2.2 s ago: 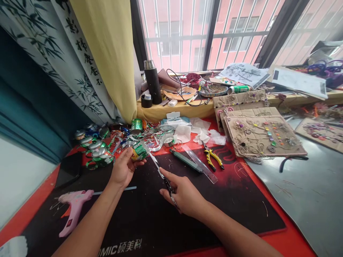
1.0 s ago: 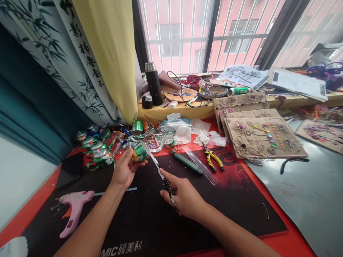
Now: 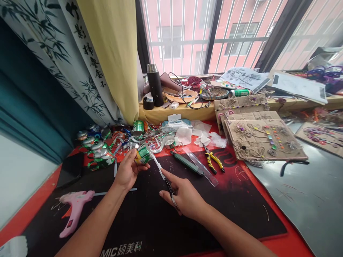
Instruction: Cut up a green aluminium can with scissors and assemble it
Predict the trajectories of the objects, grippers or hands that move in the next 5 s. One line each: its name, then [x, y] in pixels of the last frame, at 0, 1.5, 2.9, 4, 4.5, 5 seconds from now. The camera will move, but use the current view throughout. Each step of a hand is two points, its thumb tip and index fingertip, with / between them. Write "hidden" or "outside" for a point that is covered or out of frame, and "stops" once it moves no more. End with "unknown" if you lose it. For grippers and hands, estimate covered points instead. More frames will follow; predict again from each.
left hand: [138, 149]/[141, 153] [144, 153]/[141, 145] [143, 152]/[142, 153] [142, 151]/[142, 155] [139, 148]/[140, 144] [149, 155]/[142, 143]

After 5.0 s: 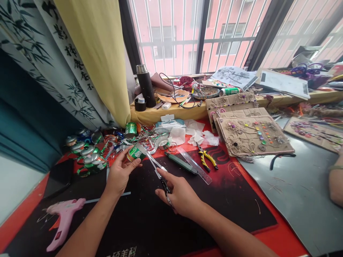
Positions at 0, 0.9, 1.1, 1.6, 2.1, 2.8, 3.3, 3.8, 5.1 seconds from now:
green aluminium can piece: [135, 152] [136, 154] [136, 154] [137, 155] [137, 156] [139, 156] [136, 157] stops
left hand: [141, 158]/[134, 146] [139, 157]/[135, 149] [139, 157]/[136, 153] [138, 156]/[135, 158] [138, 156]/[135, 159] [136, 154]/[135, 148] [133, 153]/[134, 155] stops

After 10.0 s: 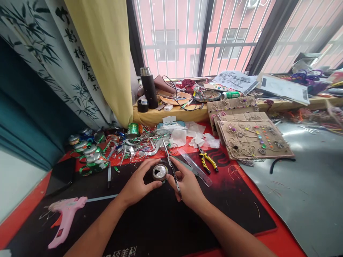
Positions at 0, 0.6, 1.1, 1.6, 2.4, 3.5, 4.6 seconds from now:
green aluminium can piece: [160, 173] [160, 173] [160, 173] [160, 173] [145, 160] [144, 166] [146, 164]
black-handled scissors: [172, 168] [170, 167] [170, 167] [169, 169] [171, 166] [168, 173] [165, 171]
thin curled aluminium strip: hidden [152, 162] [146, 159] hidden hidden hidden hidden
left hand: [159, 177]/[160, 160] [151, 165]/[152, 166] [146, 161]/[145, 163] [137, 143]/[132, 140] [153, 162]/[148, 154] [150, 171]/[144, 156] [144, 158]/[146, 155]
right hand: [166, 175]/[168, 157] [165, 177]/[168, 157] [164, 177]/[167, 158] [164, 179]/[165, 159] [166, 175]/[169, 156] [161, 184]/[163, 162] [160, 185]/[163, 163]

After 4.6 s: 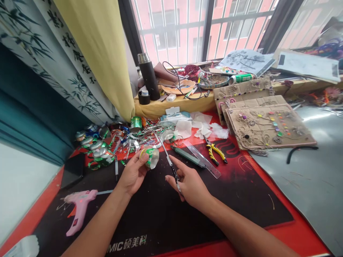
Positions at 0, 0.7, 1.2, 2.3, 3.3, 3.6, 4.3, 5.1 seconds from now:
green aluminium can piece: [151, 157] [156, 158] [165, 167] [169, 173] [150, 154] [153, 156] [154, 157] [161, 164]
black-handled scissors: [171, 163] [173, 163] [177, 160] [178, 158] [176, 158] [175, 158] [175, 161] [175, 161]
left hand: [148, 152]/[150, 148] [153, 160]/[153, 148] [165, 176]/[163, 157] [173, 185]/[170, 165] [143, 149]/[149, 148] [146, 150]/[154, 152] [145, 152]/[155, 153] [151, 157]/[163, 162]
right hand: [166, 177]/[168, 155] [167, 173]/[170, 153] [170, 167]/[174, 148] [175, 171]/[173, 149] [168, 166]/[174, 150] stops

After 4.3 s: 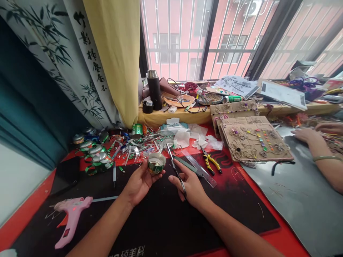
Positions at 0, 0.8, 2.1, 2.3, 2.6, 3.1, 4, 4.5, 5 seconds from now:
green aluminium can piece: [156, 163] [163, 170] [162, 168] [158, 163] [155, 161] [155, 162] [145, 160] stops
black-handled scissors: [175, 168] [176, 169] [175, 169] [177, 167] [177, 168] [176, 168] [167, 177] stops
left hand: [149, 158]/[157, 160] [155, 164]/[165, 169] [154, 163]/[162, 165] [151, 161]/[156, 160] [153, 163]/[153, 158] [153, 162]/[153, 159] [136, 150]/[146, 157] stops
right hand: [168, 175]/[172, 159] [169, 174]/[173, 159] [170, 173]/[171, 160] [173, 170]/[174, 158] [173, 170]/[174, 159] [171, 171]/[173, 160] [161, 192]/[163, 167] [160, 197]/[160, 170] [160, 196]/[161, 170]

